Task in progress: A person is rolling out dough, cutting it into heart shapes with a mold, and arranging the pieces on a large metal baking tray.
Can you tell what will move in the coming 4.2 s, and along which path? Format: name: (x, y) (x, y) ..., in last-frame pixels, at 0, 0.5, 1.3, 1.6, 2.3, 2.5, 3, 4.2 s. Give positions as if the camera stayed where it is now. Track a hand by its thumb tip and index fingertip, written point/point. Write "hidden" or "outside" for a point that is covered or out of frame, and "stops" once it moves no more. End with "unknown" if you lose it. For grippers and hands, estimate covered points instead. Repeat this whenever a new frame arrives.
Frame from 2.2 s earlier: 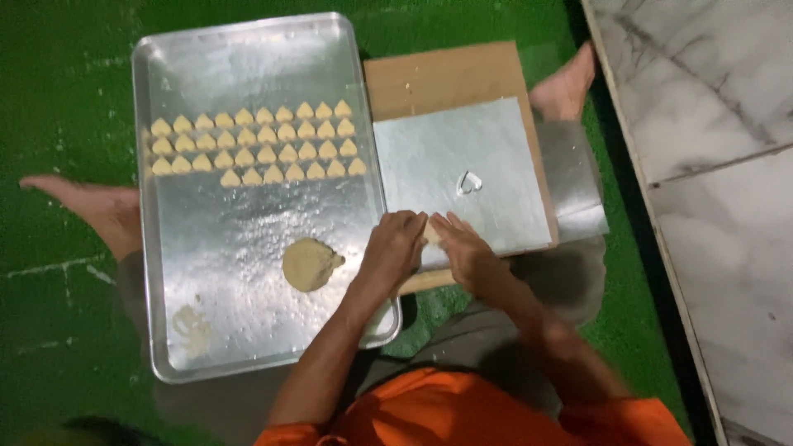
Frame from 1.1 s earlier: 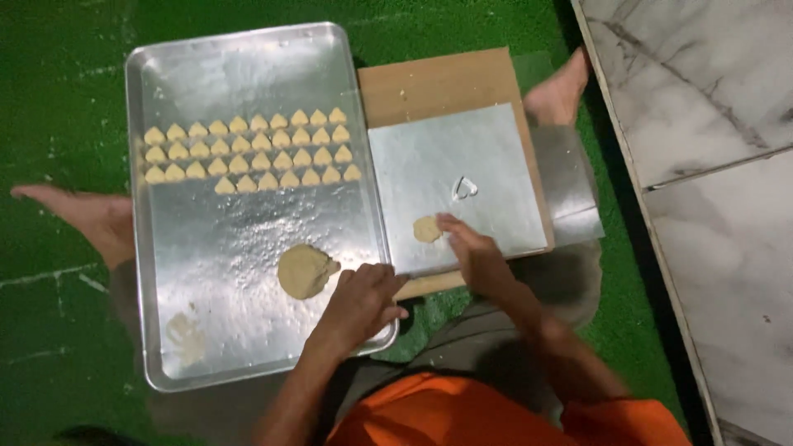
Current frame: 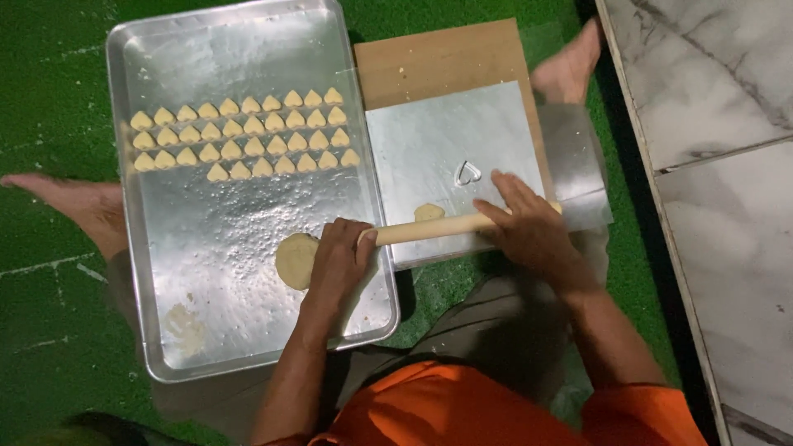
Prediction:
wooden rolling pin: (446, 227) (440, 204) (444, 213) (440, 200) (441, 214) (443, 222) (440, 225) (441, 230)
left hand: (378, 235)/(373, 230) (359, 189)/(352, 161) (368, 201)/(360, 175) (366, 171)/(351, 144) (373, 194)/(359, 167) (374, 217)/(361, 188) (370, 217)/(357, 190) (376, 227)/(363, 195)
right hand: (482, 224)/(482, 200) (478, 165)/(480, 129) (478, 183)/(483, 148) (476, 163)/(485, 125) (476, 192)/(486, 156) (481, 203)/(487, 167) (477, 210)/(483, 175) (476, 220)/(481, 182)

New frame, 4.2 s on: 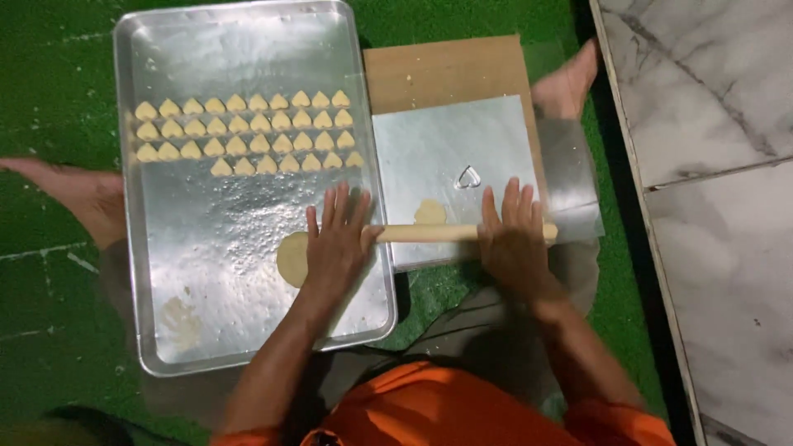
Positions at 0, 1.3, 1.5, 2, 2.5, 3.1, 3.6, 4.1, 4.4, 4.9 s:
wooden rolling pin: (446, 233) (441, 207) (443, 232) (434, 285) (439, 288) (445, 277) stops
left hand: (382, 227)/(369, 194) (375, 173)/(362, 145) (383, 225)/(371, 192) (359, 298)/(363, 270) (385, 310)/(384, 288) (409, 254)/(416, 240) (429, 210)/(429, 217) (428, 215)/(426, 215) (421, 239)/(421, 206) (410, 228)/(406, 198)
right hand: (481, 224)/(488, 187) (472, 172)/(487, 135) (473, 221)/(488, 184) (463, 281)/(459, 271) (445, 218)/(449, 214) (444, 215)/(452, 197) (444, 222)/(452, 198) (450, 204)/(440, 204) (467, 215)/(453, 207) (476, 191)/(476, 171)

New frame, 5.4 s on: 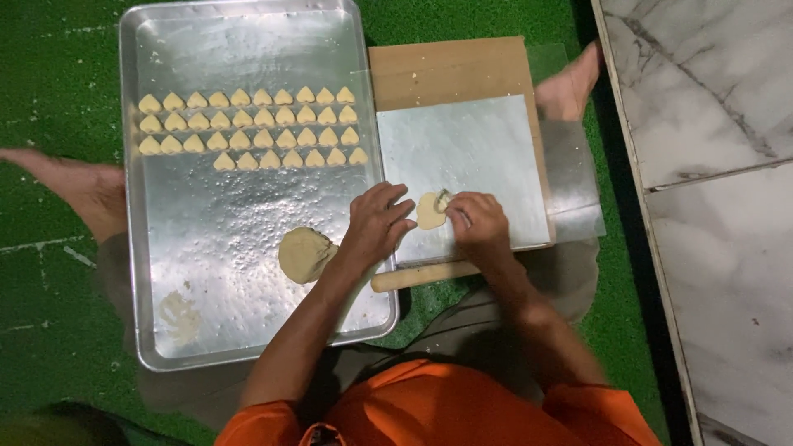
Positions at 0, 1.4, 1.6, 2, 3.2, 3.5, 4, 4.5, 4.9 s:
metal heart-shaped cutter: (445, 202) (435, 216) (436, 216) (436, 215) (448, 215) (443, 225) (432, 201) stops
heart-shaped dough cutout: hidden hidden hidden hidden (429, 174) (429, 174) (429, 174) (430, 169) (373, 204)
left hand: (417, 222)/(415, 204) (434, 219)/(436, 208) (435, 220)/(434, 209) (434, 220)/(433, 208) (442, 218)/(444, 224) (442, 233)/(445, 237) (408, 198)/(416, 188) (412, 194)/(412, 176) (376, 211)/(369, 191)
right hand: (448, 209)/(450, 211) (443, 218)/(442, 210) (446, 214)/(447, 207) (443, 216)/(448, 228) (452, 225)/(443, 198) (468, 227)/(458, 205) (432, 185)/(440, 161) (433, 178)/(434, 162) (401, 215)/(401, 195)

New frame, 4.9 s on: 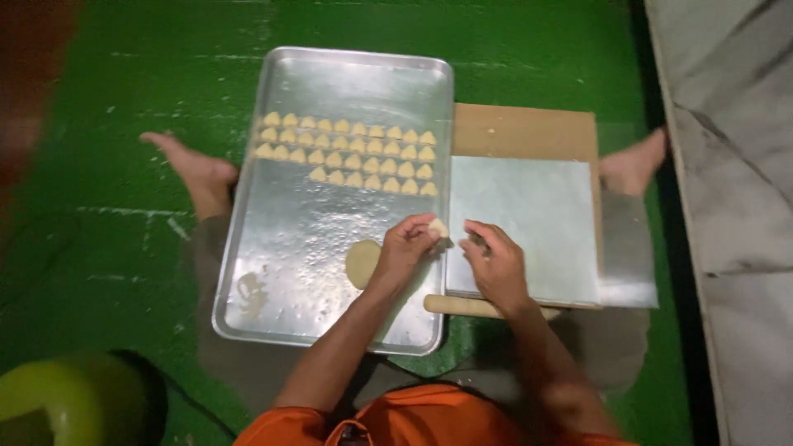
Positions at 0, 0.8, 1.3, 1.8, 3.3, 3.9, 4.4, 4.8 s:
small piece of dough: (487, 246) (487, 246) (487, 246) (487, 246) (487, 246) (510, 242) (479, 233) (387, 239)
heart-shaped dough cutout: (439, 228) (293, 185) (292, 190) (301, 163) (295, 160) stops
left hand: (440, 234)/(436, 217) (287, 196)/(282, 180) (289, 198)/(286, 187) (299, 170)/(295, 159) (487, 223)/(487, 226) (485, 227)/(483, 233) (372, 255)/(372, 232) (380, 265)/(380, 242)
right hand: (461, 242)/(465, 225) (533, 281)/(535, 278) (545, 248)/(545, 249) (553, 269)/(552, 260) (544, 273)/(547, 275) (517, 248)/(521, 257) (477, 240)/(475, 227) (386, 254)/(387, 242)

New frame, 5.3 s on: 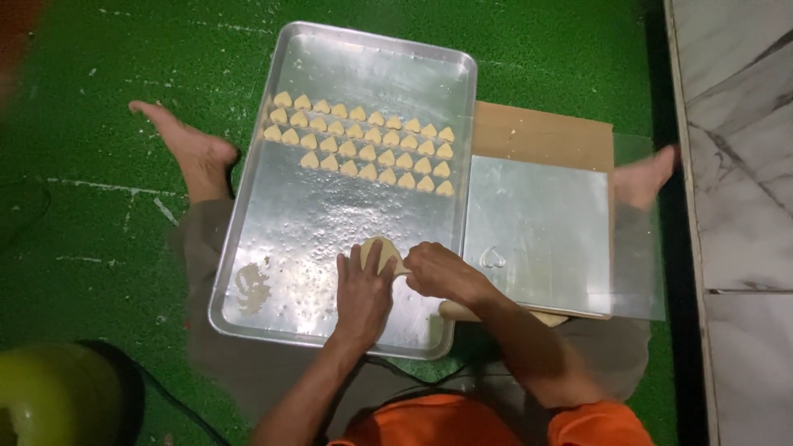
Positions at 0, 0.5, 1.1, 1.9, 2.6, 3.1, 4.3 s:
small piece of dough: (408, 266) (440, 287) (418, 289) (459, 298) (465, 282) (459, 278) (467, 287)
metal heart-shaped cutter: (492, 258) (492, 258) (497, 262) (527, 236) stops
left hand: (391, 272)/(394, 260) (396, 277)/(395, 257) (427, 292)/(432, 276) (455, 303)/(456, 292) (475, 287)/(476, 272) (456, 278)/(458, 269) (472, 284)/(478, 291)
right hand: (409, 275)/(421, 279) (446, 285)/(433, 269) (489, 280)/(486, 265) (455, 313)/(464, 290) (470, 290)/(475, 272) (466, 292)/(475, 266) (478, 293)/(480, 281)

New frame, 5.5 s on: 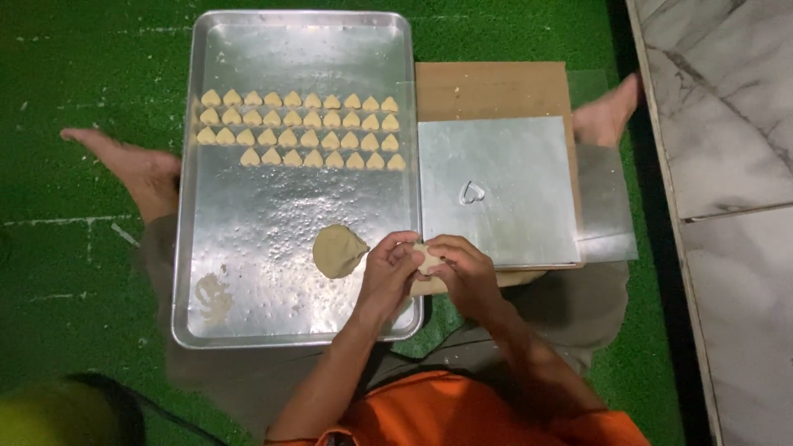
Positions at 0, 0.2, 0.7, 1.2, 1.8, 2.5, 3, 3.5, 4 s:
small piece of dough: (428, 259) (432, 261) (433, 255) (424, 246) (432, 252) (438, 243) (440, 255) stops
left hand: (424, 255)/(422, 245) (434, 285)/(423, 246) (421, 261)/(427, 243) (414, 242)/(420, 238) (420, 247)/(422, 237) (436, 257)/(433, 239) (430, 251)/(430, 235) (427, 245)/(435, 246) (438, 260)/(439, 249)
right hand: (431, 268)/(430, 249) (440, 264)/(441, 253) (441, 266)/(444, 264) (438, 251)/(433, 237) (441, 254)/(437, 242) (448, 256)/(445, 234) (450, 249)/(457, 240) (440, 260)/(444, 234) (448, 253)/(447, 246)

